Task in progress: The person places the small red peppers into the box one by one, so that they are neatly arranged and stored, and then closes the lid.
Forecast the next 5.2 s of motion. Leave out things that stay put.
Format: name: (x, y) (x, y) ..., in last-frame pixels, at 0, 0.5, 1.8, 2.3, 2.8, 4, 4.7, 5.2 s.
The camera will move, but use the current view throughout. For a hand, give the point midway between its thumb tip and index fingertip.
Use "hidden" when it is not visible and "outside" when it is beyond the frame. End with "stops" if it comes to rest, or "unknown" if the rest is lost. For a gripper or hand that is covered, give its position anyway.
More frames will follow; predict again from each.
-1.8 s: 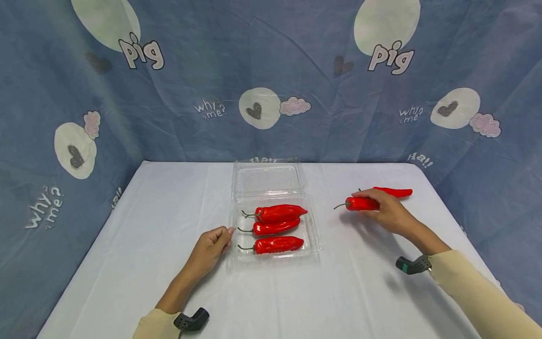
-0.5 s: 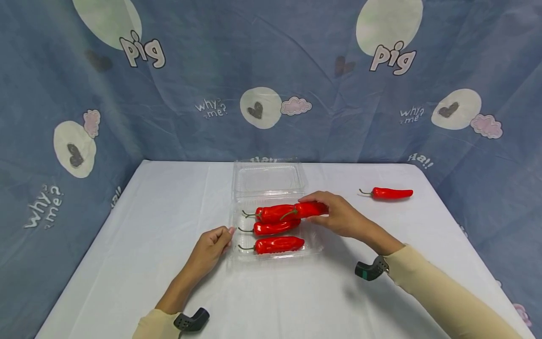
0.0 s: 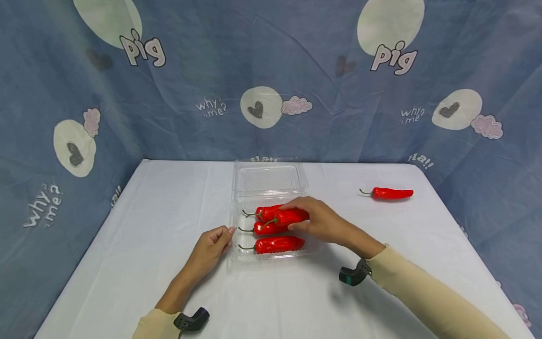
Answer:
small red pepper: (292, 217) (281, 222) (276, 229) (281, 229) (287, 231) stops
right hand: (277, 219) (266, 224) (264, 231) (270, 228) (294, 210) (374, 187) (375, 190) (372, 192)

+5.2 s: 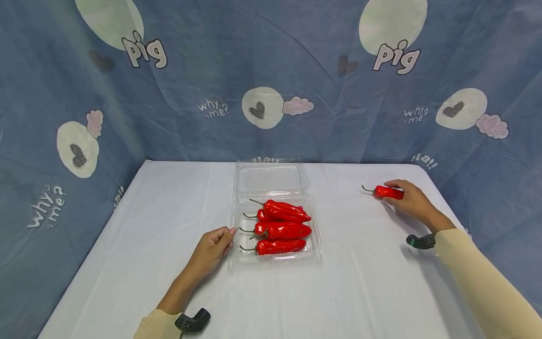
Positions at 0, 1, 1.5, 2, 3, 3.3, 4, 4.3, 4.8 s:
small red pepper: (390, 192) (389, 193) (387, 192) (380, 191) (360, 192) (353, 193) (338, 199) (330, 203) (315, 213)
right hand: (375, 192) (375, 194) (373, 193) (366, 192) (345, 193) (338, 195) (322, 202) (314, 207) (300, 217)

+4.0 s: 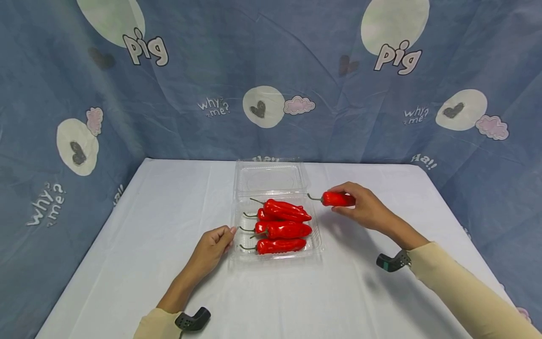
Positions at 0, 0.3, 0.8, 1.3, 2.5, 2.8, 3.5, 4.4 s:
small red pepper: (339, 199) (331, 203) (316, 213) (305, 223) (286, 243) (286, 244) (287, 242) (290, 243)
left hand: (225, 238) (225, 238) (225, 238) (225, 237) (225, 238) (225, 238) (225, 238) (221, 250)
right hand: (323, 202) (315, 207) (301, 217) (289, 227) (272, 247) (272, 247) (274, 245) (310, 174)

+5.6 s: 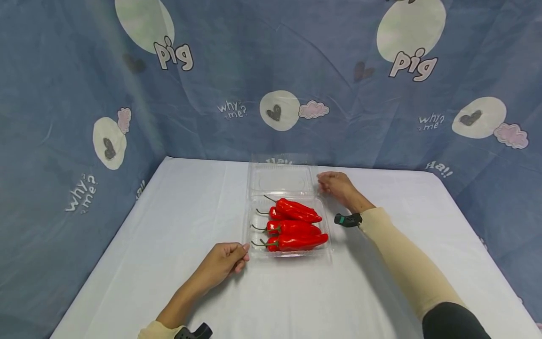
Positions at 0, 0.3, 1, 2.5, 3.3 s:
clear plastic box's hinged lid: (284, 176) (286, 170) (290, 167) (288, 217) (288, 222)
right hand: (310, 178) (313, 175) (320, 183) (323, 215) (326, 207)

